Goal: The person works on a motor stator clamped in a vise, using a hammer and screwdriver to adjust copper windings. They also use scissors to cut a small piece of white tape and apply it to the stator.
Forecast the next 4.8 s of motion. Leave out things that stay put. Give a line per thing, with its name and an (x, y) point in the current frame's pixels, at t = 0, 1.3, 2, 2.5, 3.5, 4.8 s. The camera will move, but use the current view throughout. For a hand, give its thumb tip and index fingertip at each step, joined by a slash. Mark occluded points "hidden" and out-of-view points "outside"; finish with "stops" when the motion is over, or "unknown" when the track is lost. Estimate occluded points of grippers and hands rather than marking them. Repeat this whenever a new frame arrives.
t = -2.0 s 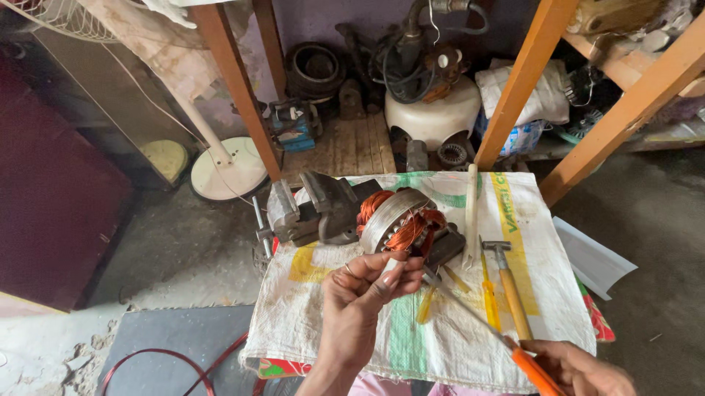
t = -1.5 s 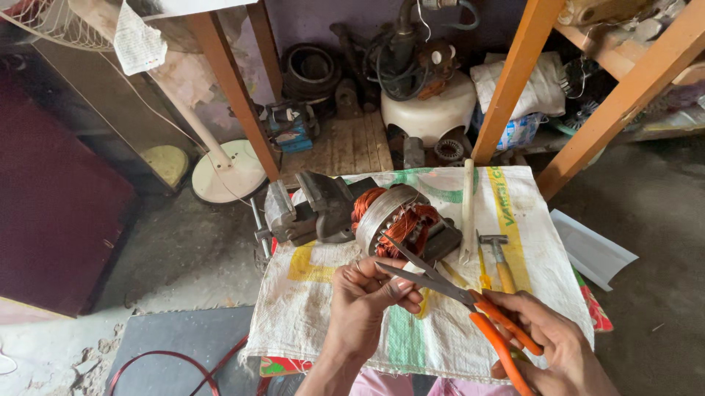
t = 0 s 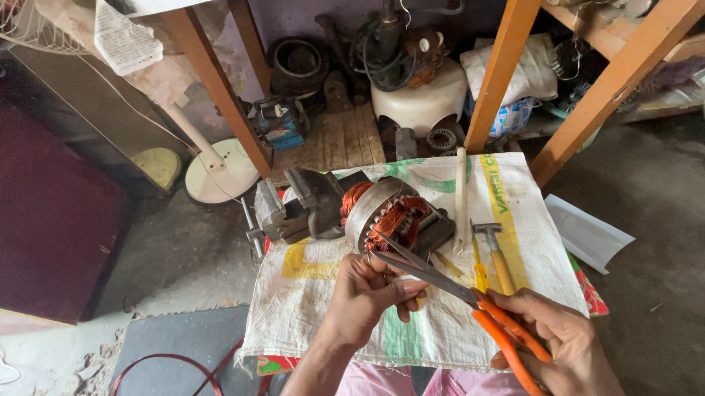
orange-handled scissors: (471, 299) (462, 308) (476, 224) (460, 218) stops
small piece of white tape: (414, 283) (412, 282) (421, 239) (443, 236) (421, 173) (423, 207)
left hand: (417, 284)/(419, 278) (411, 286)/(412, 279) (423, 232)/(424, 231) (438, 230)/(433, 215) (413, 177)/(410, 176) (412, 221)/(419, 201)
right hand: (501, 350)/(494, 301) (489, 355)/(484, 309) (483, 252)/(486, 238) (460, 242)/(471, 235) (422, 178)/(421, 176) (428, 218)/(429, 197)

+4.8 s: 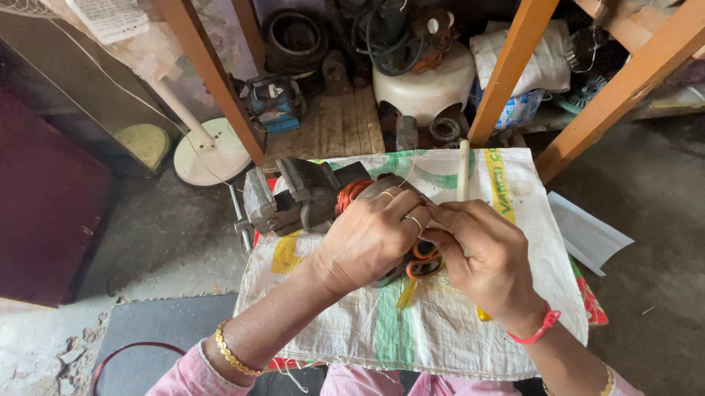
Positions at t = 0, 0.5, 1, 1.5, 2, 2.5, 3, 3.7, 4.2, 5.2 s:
small piece of white tape: (427, 222) (412, 231) (405, 240) (404, 240) (404, 238) hidden hidden hidden hidden hidden
left hand: (414, 237)/(422, 214) (372, 188)/(369, 165) (358, 202)/(362, 184) (369, 205)/(382, 194) (369, 196)/(380, 194) (369, 196)/(378, 191) (369, 195)/(381, 192) (370, 193)/(384, 190) (370, 196)/(381, 192) (368, 194)/(379, 193)
right hand: (432, 235)/(435, 212) (425, 239)/(426, 238) (413, 243)/(416, 242) (416, 242)/(414, 240) (417, 242)/(410, 236) (411, 242)/(409, 239) (404, 242)/(406, 239) (401, 241)/(397, 233) (406, 242)/(398, 234) (412, 248)/(417, 256)

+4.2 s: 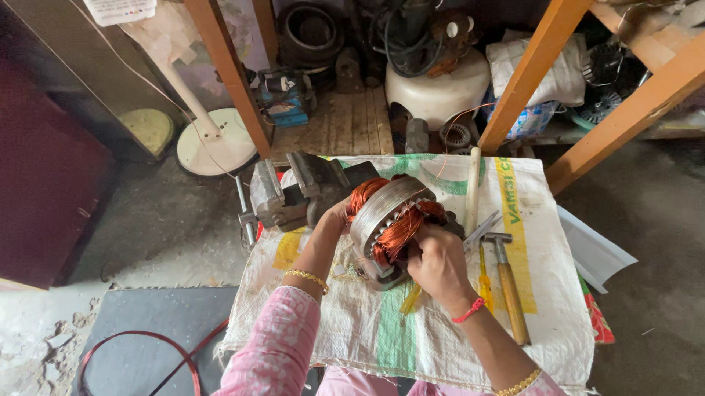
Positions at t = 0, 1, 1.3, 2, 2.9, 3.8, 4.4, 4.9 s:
left hand: (377, 198)/(388, 195) (376, 196)/(386, 196) (375, 195)/(384, 196) (377, 193)/(389, 193) (377, 192)/(389, 191) (369, 195)/(378, 202) stops
right hand: (415, 248)/(408, 239) (419, 254)/(423, 262) (415, 246)/(417, 237) (416, 250)/(421, 246) (417, 257)/(418, 241) (431, 253)/(420, 242) (421, 258)/(407, 244) (418, 256)/(421, 247)

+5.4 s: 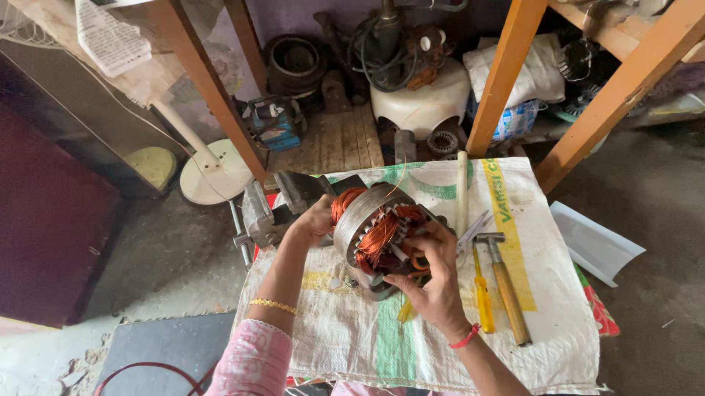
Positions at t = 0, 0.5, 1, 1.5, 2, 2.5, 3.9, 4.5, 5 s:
motor stator with copper windings: (376, 224) (383, 227) (388, 233) (383, 237) stops
left hand: (353, 212)/(347, 209) (389, 162)/(384, 150) (419, 203)/(414, 196) (415, 203)/(413, 198) (416, 204)/(412, 200) (420, 210)/(416, 204) (415, 208)/(415, 202) (415, 213)/(419, 207) (415, 214)/(419, 208)
right hand: (385, 278)/(407, 243) (391, 264)/(394, 252) (383, 267)/(397, 261) (386, 268)/(396, 268) (395, 257)/(400, 256) (407, 266)/(404, 258) (406, 269)/(395, 249) (404, 271)/(401, 260) (406, 270)/(401, 257)

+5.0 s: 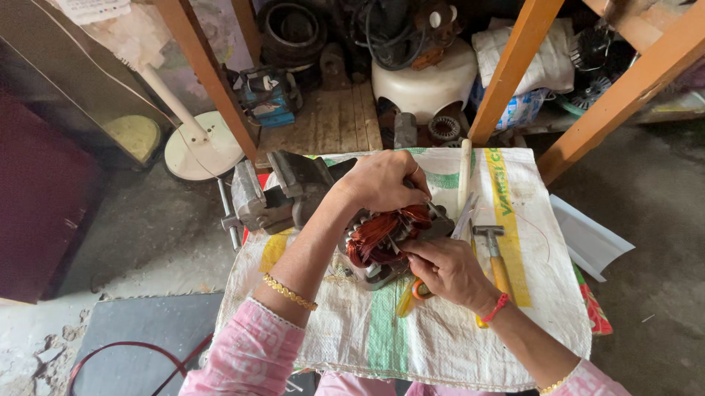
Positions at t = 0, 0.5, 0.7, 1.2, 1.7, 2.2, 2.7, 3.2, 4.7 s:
right hand: (409, 258)/(404, 245) (422, 254)/(407, 246) (416, 257)/(407, 249) (414, 257)/(410, 247) (414, 259)/(405, 249) (411, 265)/(401, 253) (410, 284)/(401, 249) (395, 270)/(394, 250) (400, 262)/(400, 247)

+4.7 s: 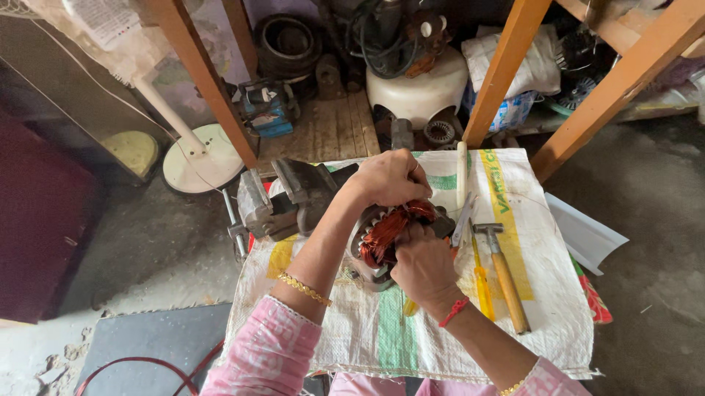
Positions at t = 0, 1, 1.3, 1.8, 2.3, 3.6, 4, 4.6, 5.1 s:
right hand: (403, 257)/(403, 243) (403, 250)/(402, 238) (407, 252)/(407, 241) (401, 244)/(432, 183) (412, 248)/(413, 243) (401, 254)/(403, 243) (414, 248)/(410, 241) (418, 262)/(401, 242) (428, 262)/(429, 244)

